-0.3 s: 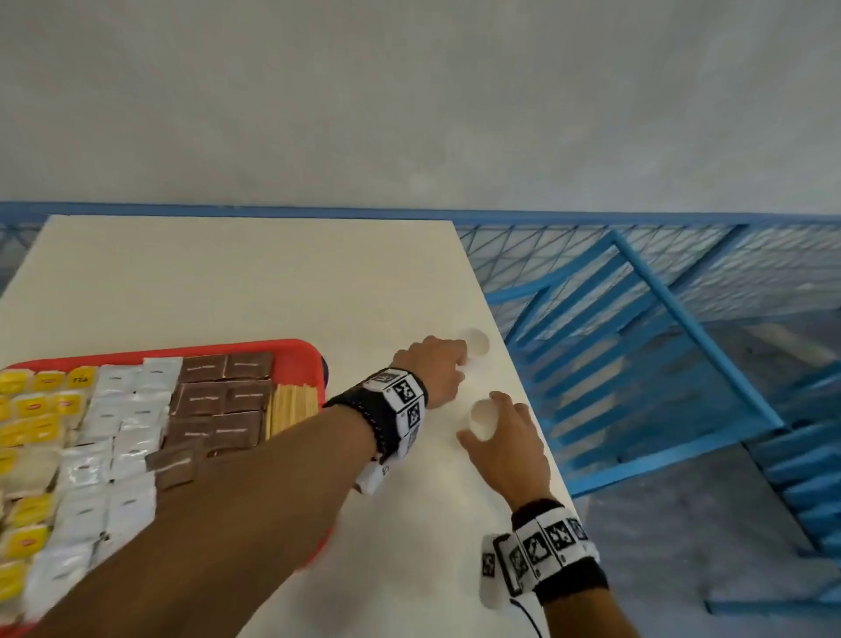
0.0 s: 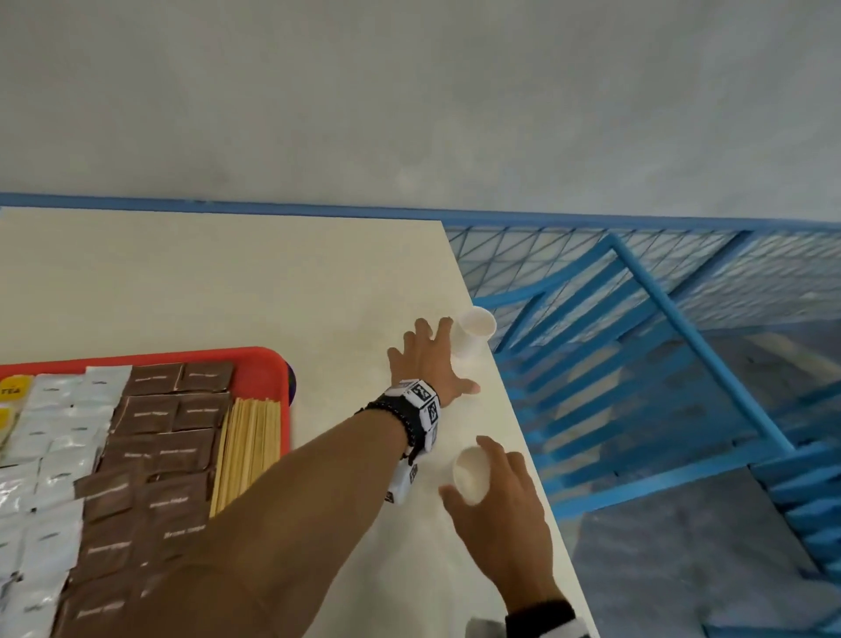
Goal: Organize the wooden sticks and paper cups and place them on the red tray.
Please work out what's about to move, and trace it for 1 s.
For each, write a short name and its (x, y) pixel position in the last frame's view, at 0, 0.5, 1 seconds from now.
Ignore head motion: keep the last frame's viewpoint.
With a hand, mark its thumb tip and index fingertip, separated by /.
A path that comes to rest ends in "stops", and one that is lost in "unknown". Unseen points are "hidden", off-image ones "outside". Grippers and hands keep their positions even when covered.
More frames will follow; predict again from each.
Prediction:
small white paper cup: (474, 328) (485, 298) (252, 326)
small white paper cup: (470, 475) (480, 466) (355, 447)
left hand: (478, 390)/(447, 325) (488, 347)/(477, 327) (335, 387)/(335, 338)
right hand: (441, 485)/(478, 433) (442, 479)/(480, 426) (323, 474)/(360, 425)

